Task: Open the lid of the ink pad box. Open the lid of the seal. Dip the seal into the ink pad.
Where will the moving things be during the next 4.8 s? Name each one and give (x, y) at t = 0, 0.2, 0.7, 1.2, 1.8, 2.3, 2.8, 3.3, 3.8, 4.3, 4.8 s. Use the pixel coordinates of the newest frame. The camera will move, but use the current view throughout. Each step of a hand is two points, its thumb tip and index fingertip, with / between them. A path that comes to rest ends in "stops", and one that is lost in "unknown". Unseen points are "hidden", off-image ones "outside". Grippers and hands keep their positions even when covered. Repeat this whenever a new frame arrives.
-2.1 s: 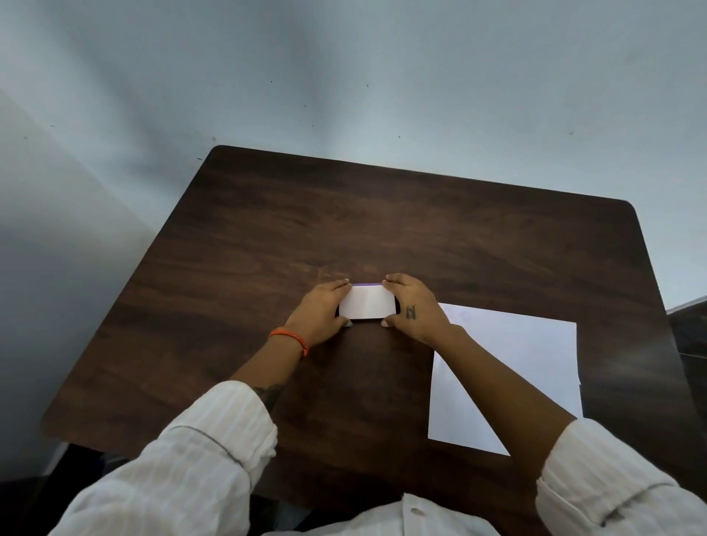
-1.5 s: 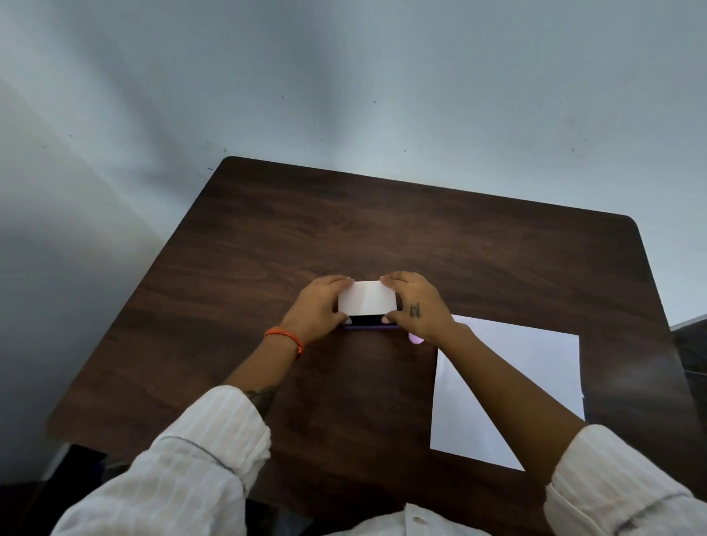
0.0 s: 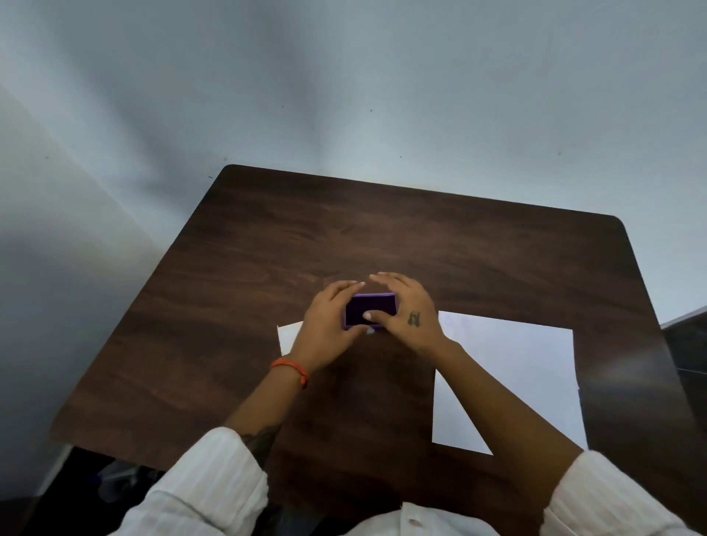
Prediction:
pink seal stamp: (415, 334) (415, 334) (421, 325) (429, 316) (425, 329) (423, 335) (426, 335) (442, 330) (456, 336) (426, 325) (360, 312)
round pink seal cap: hidden hidden hidden (419, 321) (417, 329) (416, 335) (418, 335) (423, 333) (413, 344) stops
left hand: (371, 326)/(362, 280) (403, 334)/(405, 296) (413, 331)/(417, 317) (420, 327)/(415, 306) (418, 337)/(418, 322) (419, 345)/(416, 327) (420, 345)/(418, 329) (424, 342)/(424, 321) (413, 352)/(414, 335) (367, 329)/(351, 286) (360, 328)/(349, 284)
right hand: (364, 310)/(373, 273) (402, 316)/(413, 287) (416, 321)/(418, 321) (429, 313)/(431, 309) (424, 319)/(429, 319) (423, 328)/(426, 327) (426, 329)/(428, 326) (440, 327)/(441, 320) (453, 333)/(455, 325) (422, 325)/(425, 316) (362, 315)/(357, 303)

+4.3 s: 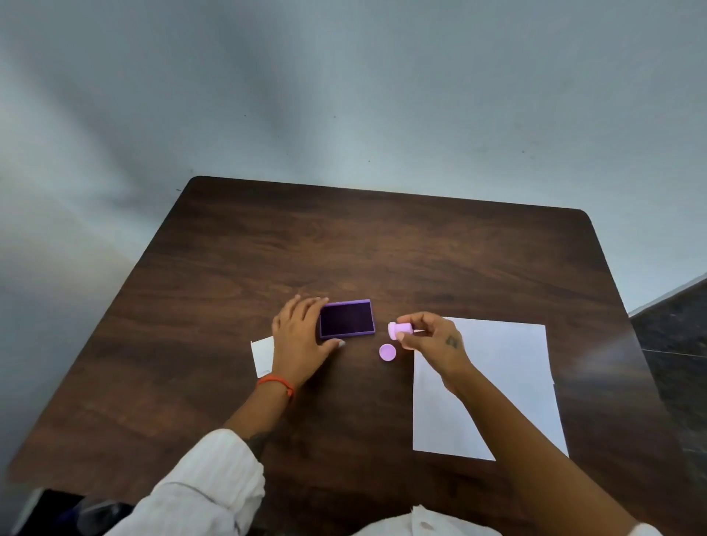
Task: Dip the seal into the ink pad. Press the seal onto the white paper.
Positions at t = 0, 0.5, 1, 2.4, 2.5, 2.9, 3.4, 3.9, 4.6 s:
pink seal stamp: (400, 330) (334, 322) (331, 326) (330, 320) (330, 324) (329, 325) (329, 324) (401, 313) (489, 347)
left hand: (342, 338)/(324, 295) (336, 337)/(323, 293) (335, 336)/(324, 295) (335, 335)/(323, 294) (334, 335)/(323, 294) (335, 336)/(323, 295) (335, 335)/(325, 296) (338, 336)/(319, 288) (408, 365)/(390, 316)
right hand: (396, 331)/(399, 321) (337, 324)/(331, 312) (336, 336)/(326, 314) (332, 319)/(328, 310) (333, 334)/(325, 313) (334, 336)/(325, 312) (331, 331)/(326, 314) (405, 316)/(398, 310) (498, 352)/(485, 339)

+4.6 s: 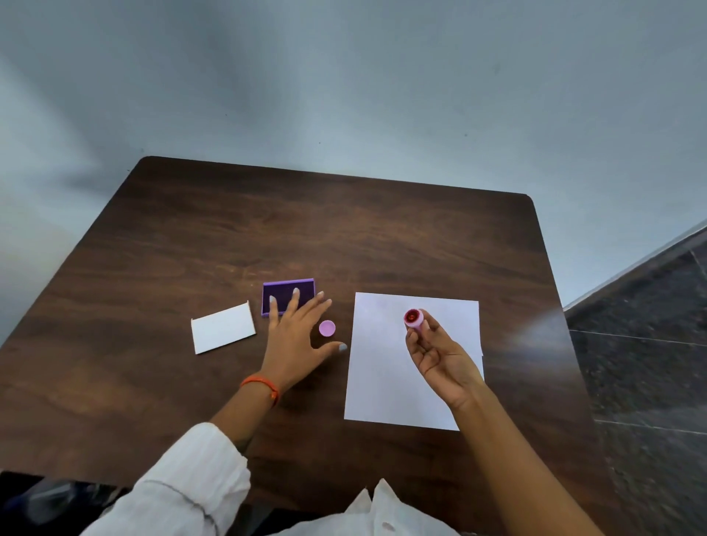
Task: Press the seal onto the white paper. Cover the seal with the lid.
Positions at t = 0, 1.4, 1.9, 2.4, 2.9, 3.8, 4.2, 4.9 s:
pink seal stamp: (414, 319) (401, 299) (396, 302) (393, 302) (394, 303) (382, 335) (371, 341) (348, 328)
left hand: (343, 340)/(329, 293) (374, 332)/(368, 286) (374, 331)/(369, 285) (375, 331)/(369, 285) (374, 331)/(369, 283) (330, 344)/(326, 308) (330, 331)/(331, 312) (333, 329)/(334, 309)
right hand: (421, 323)/(413, 312) (399, 297)/(403, 293) (394, 308)/(397, 298) (396, 307)/(394, 302) (395, 305)/(394, 301) (381, 337)/(376, 332) (372, 342)/(368, 337) (342, 324)/(346, 315)

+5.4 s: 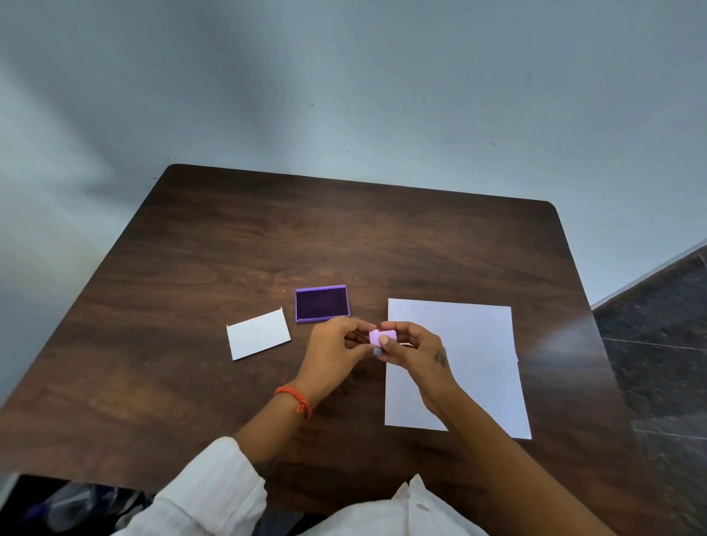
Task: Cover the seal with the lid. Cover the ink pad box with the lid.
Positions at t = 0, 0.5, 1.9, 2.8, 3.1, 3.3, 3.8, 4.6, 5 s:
white ink pad lid: (258, 334) (258, 334) (258, 334) (258, 334) (258, 334) (258, 334) (258, 334) (259, 335) (297, 303)
pink seal stamp: (386, 337) (380, 337) (381, 341) (374, 329) (367, 330) (365, 331) stops
left hand: (378, 342)/(375, 323) (371, 342)/(367, 323) (375, 344)/(373, 327) (369, 336)/(367, 322) (364, 338)/(363, 326) (362, 338)/(362, 324) (313, 338)/(303, 302) (246, 358)/(228, 318) (281, 322)/(267, 282)
right hand: (379, 331)/(382, 325) (376, 336)/(380, 327) (381, 337)/(379, 334) (365, 324)/(373, 323) (360, 323)/(366, 326) (357, 326)/(363, 327) (353, 326)/(363, 304) (281, 340)/(268, 305) (317, 314)/(310, 278)

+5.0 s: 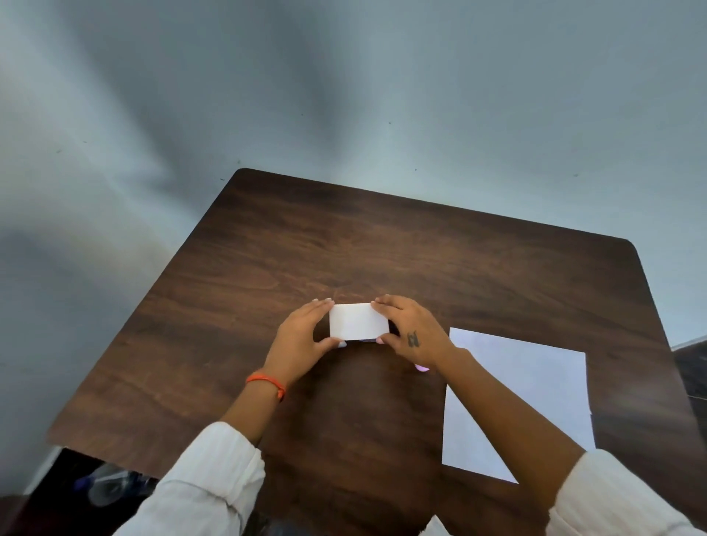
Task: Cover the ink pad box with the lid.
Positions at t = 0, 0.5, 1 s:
white ink pad lid: (359, 322) (382, 323) (384, 322)
left hand: (342, 340)/(331, 296) (365, 342)/(355, 301) (365, 341)/(358, 300)
right hand: (378, 335)/(373, 297) (399, 338)/(397, 305) (399, 340)/(398, 305)

